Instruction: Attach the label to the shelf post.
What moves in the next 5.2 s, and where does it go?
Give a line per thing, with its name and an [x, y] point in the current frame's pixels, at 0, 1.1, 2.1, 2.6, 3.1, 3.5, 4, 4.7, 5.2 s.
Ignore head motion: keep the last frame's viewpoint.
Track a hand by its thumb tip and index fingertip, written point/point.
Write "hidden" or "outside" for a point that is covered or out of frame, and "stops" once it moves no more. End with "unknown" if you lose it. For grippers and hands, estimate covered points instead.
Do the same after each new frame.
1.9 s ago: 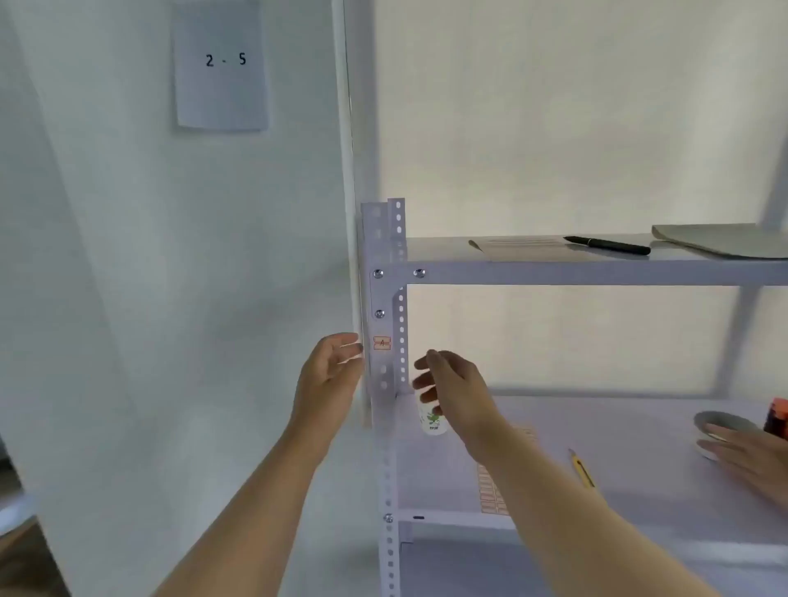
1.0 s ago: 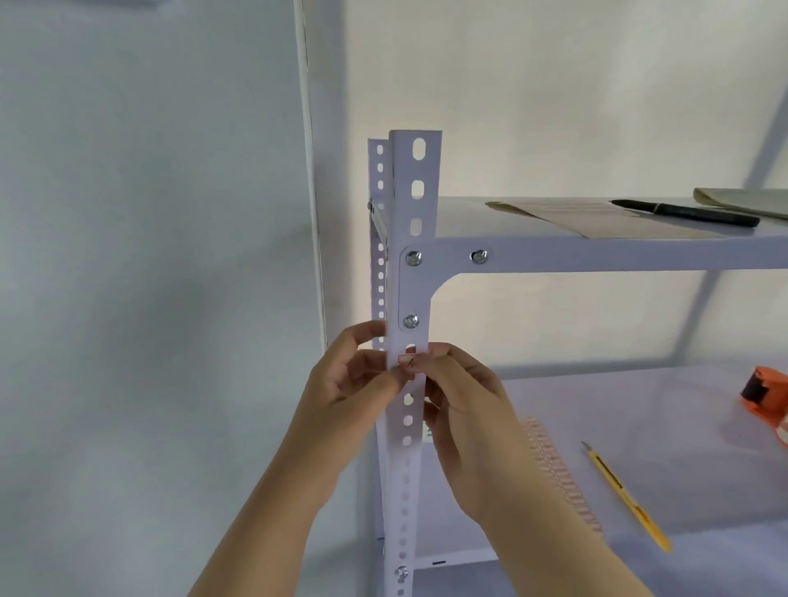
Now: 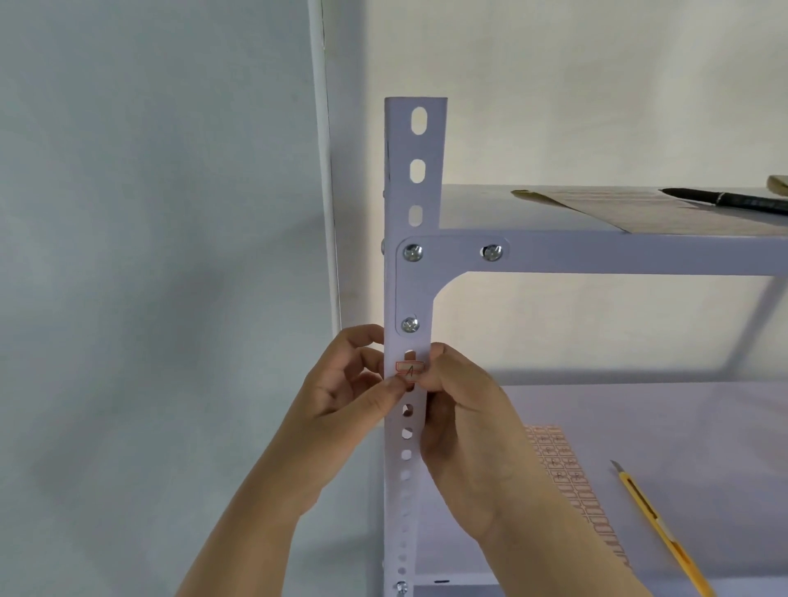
left hand: [398, 384]/[403, 344] [395, 385]/[402, 350] [398, 384]/[407, 364] [398, 386]/[408, 364] [398, 385]/[406, 361] stops
right hand: [400, 375]/[384, 364] [405, 374]/[393, 377] [430, 364]/[427, 366] [432, 349]/[436, 370] [427, 361]/[437, 362] [425, 355]/[433, 362] [424, 371]/[428, 355] [440, 378]/[440, 380] [402, 374]/[380, 370]

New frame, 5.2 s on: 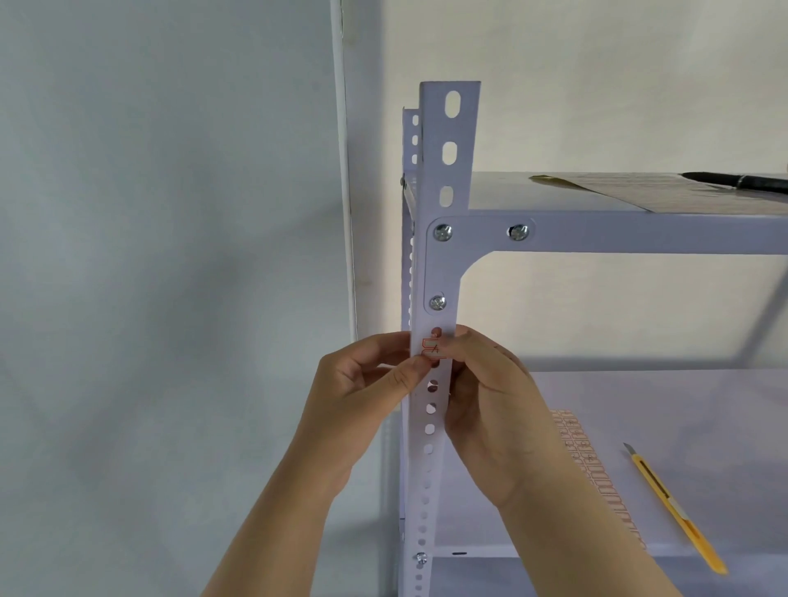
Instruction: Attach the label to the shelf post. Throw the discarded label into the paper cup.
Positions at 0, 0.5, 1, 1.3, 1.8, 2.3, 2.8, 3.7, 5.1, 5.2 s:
small red-bordered label: [432, 348] [432, 348] [433, 347] [433, 347] [431, 348] [431, 347] [431, 360] [469, 381] [629, 390] [634, 393]
left hand: [422, 362]/[430, 336] [420, 365]/[428, 337] [424, 363]/[431, 341] [424, 364]/[430, 339] [425, 363]/[435, 337] [425, 364]/[433, 338] [431, 359]/[423, 334] [457, 382]/[464, 368] [626, 390]/[645, 373] [632, 395]/[649, 384]
right hand: [429, 350]/[407, 347] [425, 359]/[405, 354] [450, 348]/[453, 348] [451, 338]/[453, 347] [449, 336]/[458, 350] [445, 343]/[447, 343] [448, 351]/[444, 358] [492, 386]/[485, 398] [642, 403]/[630, 397] [649, 399]/[639, 397]

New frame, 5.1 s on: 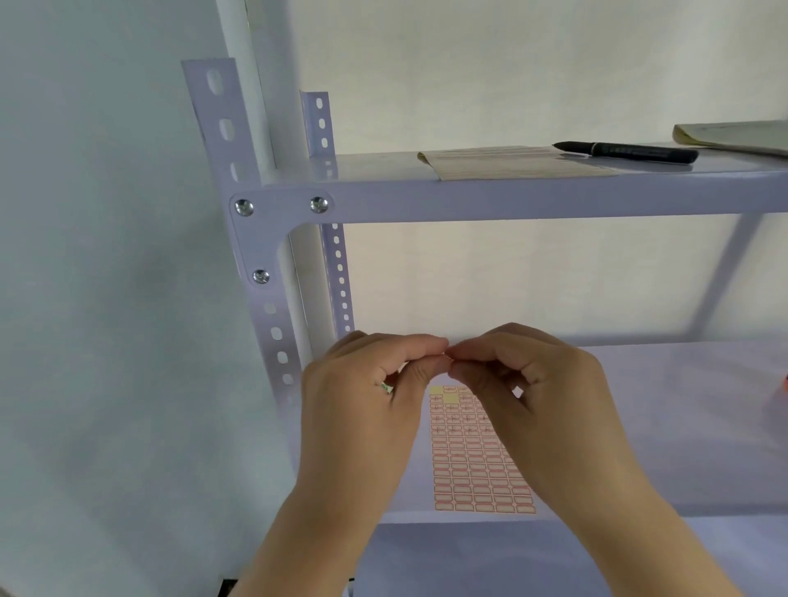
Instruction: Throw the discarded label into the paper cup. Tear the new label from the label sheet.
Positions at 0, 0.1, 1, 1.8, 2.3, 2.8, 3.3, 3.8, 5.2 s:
small red-bordered label: [448, 354] [455, 357] [422, 355] [386, 344] hidden hidden hidden hidden hidden
sheet of red-bordered labels: [475, 449] [475, 449] [475, 449] [475, 449] [475, 449] [475, 449] [475, 449] [481, 431] [496, 413]
left hand: [439, 354]/[448, 336] [446, 358]/[454, 347] [416, 362]/[426, 352] [386, 374]/[404, 365] [386, 376]/[410, 367] [445, 404]/[449, 390] [452, 400]/[442, 372] [460, 391]/[447, 372] [460, 350]/[477, 355]
right hand: [456, 366]/[440, 360] [465, 362]/[448, 359] [433, 363]/[420, 364] [397, 338]/[385, 341] [406, 344]/[399, 344] [483, 388]/[483, 377] [475, 394]/[487, 372] [462, 389]/[462, 374] [476, 356]/[468, 358]

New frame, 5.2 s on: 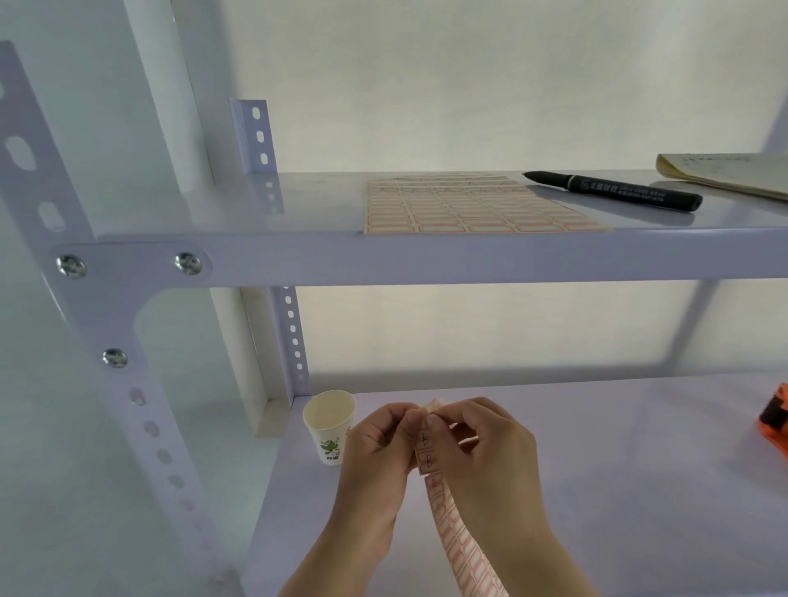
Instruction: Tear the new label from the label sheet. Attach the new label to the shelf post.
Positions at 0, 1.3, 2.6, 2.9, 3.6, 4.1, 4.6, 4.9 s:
small red-bordered label: hidden [457, 418] [370, 501] [363, 528] [136, 552] [73, 439] [89, 420] [97, 418]
sheet of red-bordered labels: [453, 517] [453, 511] [414, 573] stops
left hand: [417, 411]/[437, 419] [407, 421]/[419, 420] [356, 490]/[375, 508] [347, 513]/[365, 535] [136, 518]/[139, 533] [101, 421]/[93, 429] [112, 421]/[94, 410] [115, 422]/[102, 414]
right hand: [435, 421]/[425, 425] [466, 411]/[463, 425] [408, 496]/[396, 484] [388, 519]/[361, 539] [191, 516]/[159, 568] [116, 428]/[92, 451] [139, 419]/[113, 429] [146, 420]/[115, 436]

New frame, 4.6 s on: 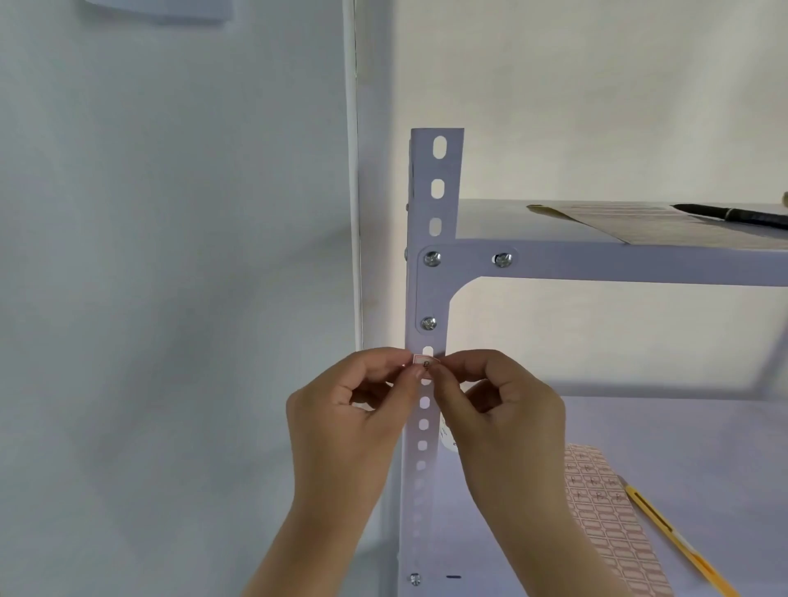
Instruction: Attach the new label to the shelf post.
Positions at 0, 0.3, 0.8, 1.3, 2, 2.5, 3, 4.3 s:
left hand: [416, 368]/[414, 358] [412, 370]/[415, 362] [415, 369]/[414, 365] [422, 360]/[411, 328] [411, 356]/[417, 339] [415, 363]/[415, 340] [395, 364]/[408, 327] [416, 362]/[414, 331]
right hand: [436, 368]/[432, 371] [434, 371]/[433, 376] [429, 367]/[434, 372] [430, 370]/[451, 351] [443, 357]/[430, 377] [431, 369]/[430, 378] [416, 354]/[441, 390] [437, 358]/[430, 379]

